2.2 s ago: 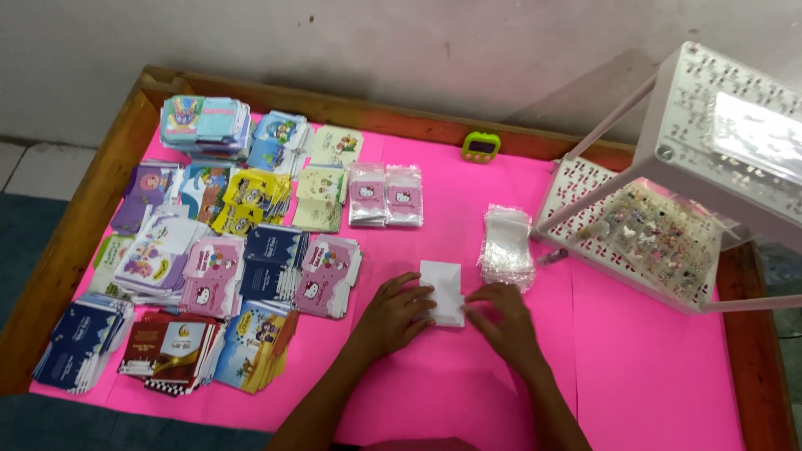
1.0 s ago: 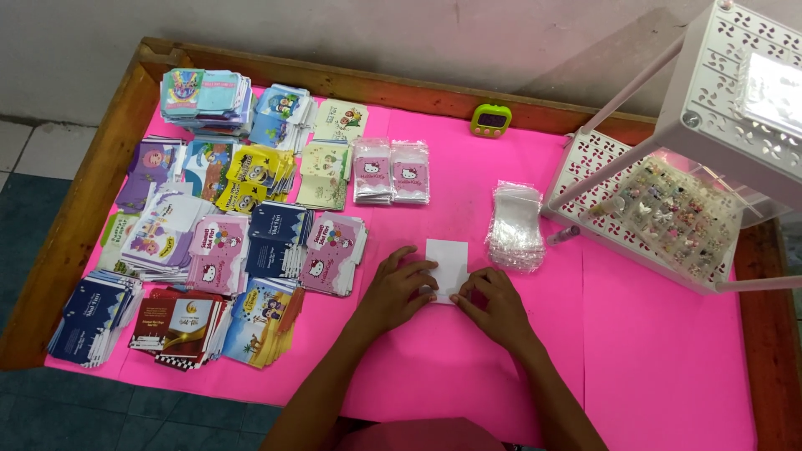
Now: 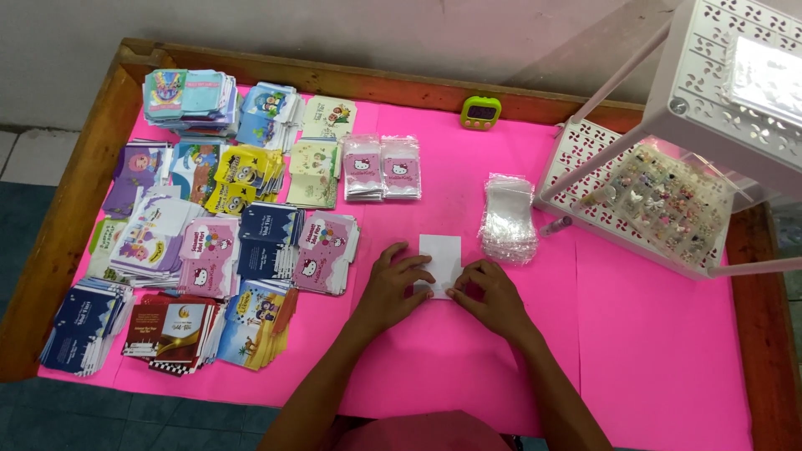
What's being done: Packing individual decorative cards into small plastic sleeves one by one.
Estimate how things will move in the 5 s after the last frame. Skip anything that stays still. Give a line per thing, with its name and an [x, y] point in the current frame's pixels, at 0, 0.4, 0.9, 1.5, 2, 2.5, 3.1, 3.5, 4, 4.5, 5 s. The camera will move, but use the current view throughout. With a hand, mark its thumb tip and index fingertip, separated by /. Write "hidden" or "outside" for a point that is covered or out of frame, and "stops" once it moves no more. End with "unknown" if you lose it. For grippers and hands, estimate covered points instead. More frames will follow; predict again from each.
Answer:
left hand: [431, 292]/[431, 282] [430, 292]/[432, 282] [431, 292]/[433, 289] [430, 295]/[437, 295] [429, 294]/[436, 294] [419, 298]/[435, 297] stops
right hand: [451, 292]/[457, 291] [452, 296]/[459, 289] [455, 297]/[460, 289] [458, 295]/[461, 289] [456, 298]/[459, 288] [463, 304]/[464, 293] [439, 307]/[446, 324] [422, 304]/[430, 321] [442, 304]/[451, 321] [467, 306]/[477, 319] [424, 304]/[436, 317]

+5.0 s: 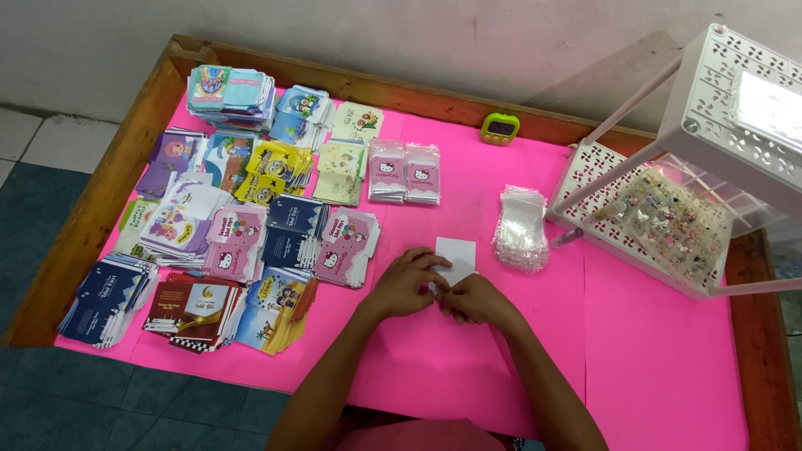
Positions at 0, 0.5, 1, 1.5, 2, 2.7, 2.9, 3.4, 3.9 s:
pink Hello Kitty card with white back: [455, 268] [456, 269] [444, 282] [445, 288] [438, 283] [431, 282] stops
left hand: [430, 296]/[445, 288] [438, 299]/[453, 280] [441, 281]/[443, 276] [447, 275]/[451, 262] [446, 273]/[452, 269] [445, 281]/[451, 268] [445, 280]/[450, 268] [444, 280]/[449, 267] [441, 280]/[444, 272]
right hand: [437, 301]/[447, 315] [475, 287]/[481, 296] [459, 280]/[464, 255] [456, 287]/[464, 267] [465, 284]/[464, 269] [465, 285]/[458, 272] [465, 285]/[461, 272] [471, 288]/[467, 277] [445, 261]/[454, 275]

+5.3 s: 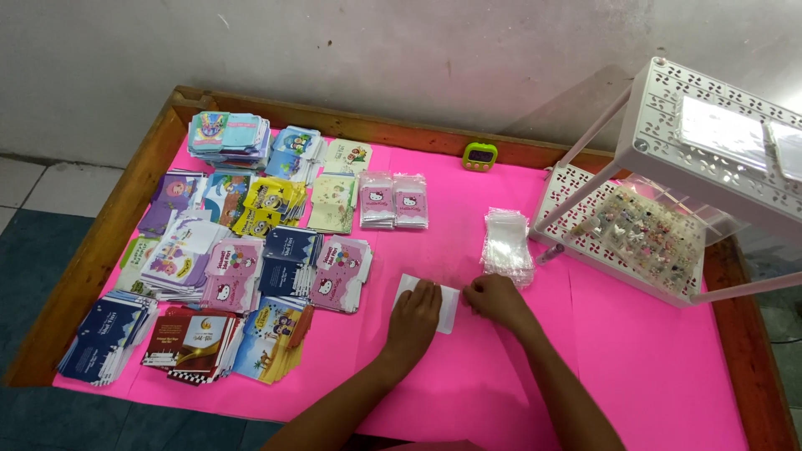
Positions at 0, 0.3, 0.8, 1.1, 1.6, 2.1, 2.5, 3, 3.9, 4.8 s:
pink Hello Kitty card with white back: [427, 303] [433, 307] [446, 261] [470, 267] [468, 266] [455, 259] [453, 274] [456, 272] [456, 280] [449, 275]
left hand: [434, 301]/[436, 289] [434, 291]/[435, 286] [439, 281]/[432, 253] [451, 287]/[443, 266] [443, 284]/[444, 278] [430, 276]/[433, 271] [446, 287]/[445, 277] [443, 286]/[447, 284] [440, 284]/[442, 282] [432, 282]/[437, 280]
right hand: [462, 294]/[470, 307] [450, 304]/[456, 293] [461, 282]/[464, 277] [449, 290]/[446, 280] [459, 281]/[449, 292] [521, 265]/[487, 262] [470, 283]/[463, 272] [469, 272]/[459, 277] [456, 281]/[461, 284] [449, 291]/[454, 289]

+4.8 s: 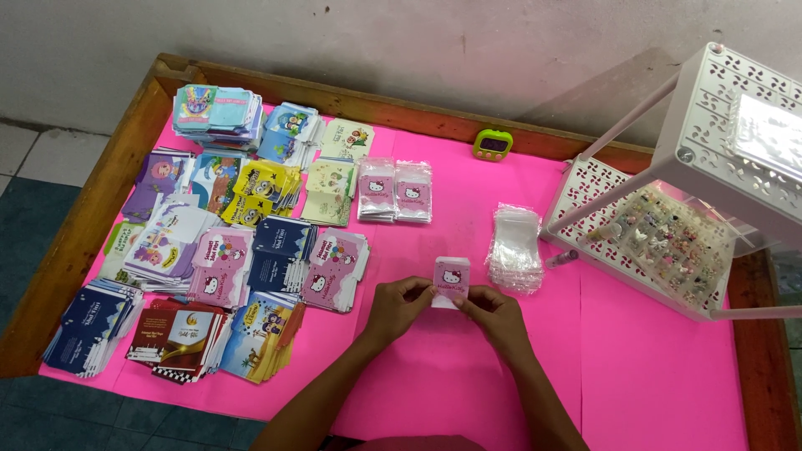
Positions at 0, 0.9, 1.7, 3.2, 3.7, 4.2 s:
pink Hello Kitty card with white back: [450, 282] [451, 283] [454, 293] stops
left hand: [431, 288]/[436, 286] [433, 286]/[435, 285] [436, 294]/[438, 295] [437, 298]/[442, 296] [437, 297]/[441, 296] [435, 296]/[435, 270]
right hand: [448, 301]/[454, 297] [451, 303]/[462, 308] [460, 296]/[464, 298] [465, 292]/[473, 303] [474, 286]/[469, 291] [465, 294]/[452, 291]

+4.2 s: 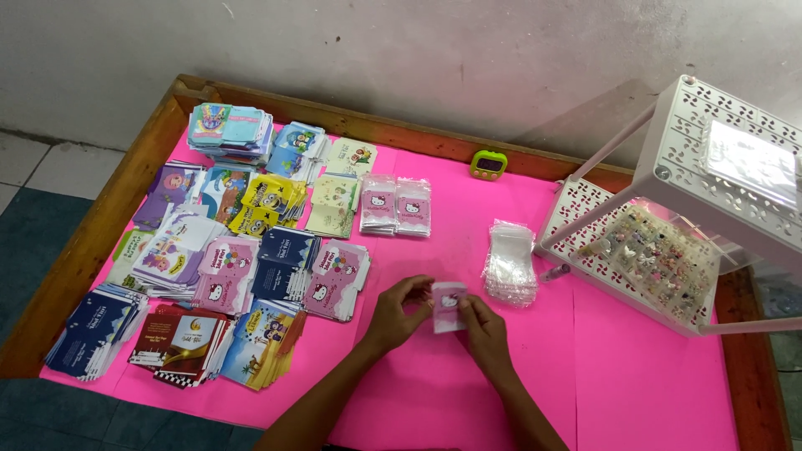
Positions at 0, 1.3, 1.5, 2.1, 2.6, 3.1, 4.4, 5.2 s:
pink Hello Kitty card with white back: [449, 307] [442, 307] [445, 304] [418, 310] [452, 293] [452, 300] [443, 318] [446, 300]
left hand: [433, 304]/[433, 279] [435, 306]/[431, 300] [455, 346]/[451, 316] [410, 279]/[409, 281] [434, 307]/[433, 292] [433, 295]/[431, 287] [431, 296]/[432, 292] [428, 307]/[436, 293]
right hand: [461, 303]/[449, 300] [453, 303]/[435, 307] [457, 302]/[450, 309] [443, 325]/[443, 339] [459, 300]/[459, 292] [436, 316]/[448, 302] [450, 308]/[447, 303] [512, 284]/[515, 280]

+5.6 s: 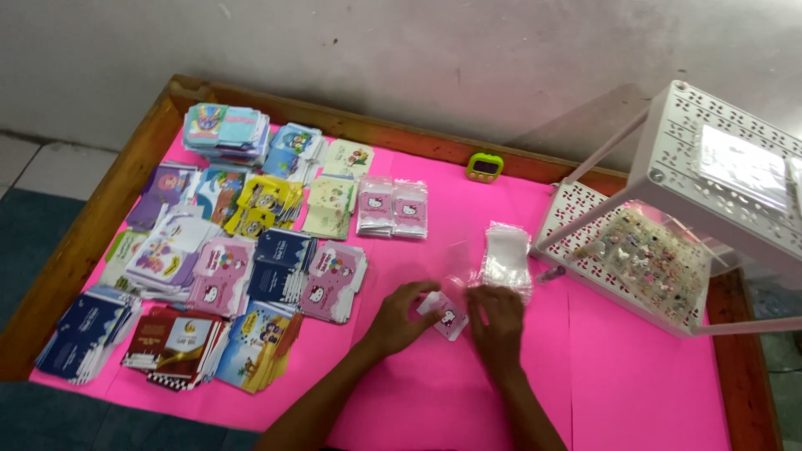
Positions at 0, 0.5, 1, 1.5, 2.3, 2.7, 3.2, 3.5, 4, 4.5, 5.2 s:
pink Hello Kitty card with white back: [444, 316] [437, 314] [435, 320] [460, 299] [441, 308] [442, 308] [434, 291] stops
clear plastic sleeve: [461, 272] [404, 269] [412, 275] [413, 277] [426, 281] [426, 283] [427, 279] [432, 282] stops
left hand: [443, 313]/[438, 287] [391, 271]/[383, 252] [396, 274]/[386, 252] [400, 275]/[387, 252] [415, 283]/[403, 258] [427, 298]/[416, 267] [424, 293]/[405, 259] [438, 307]/[422, 268] [422, 289]/[423, 280] stops
right hand: [468, 298]/[466, 292] [426, 325]/[445, 299] [425, 334]/[443, 302] [476, 299]/[478, 290] [453, 306]/[456, 297] [454, 305]/[463, 290] [450, 307]/[464, 292] [453, 305]/[472, 290] stops

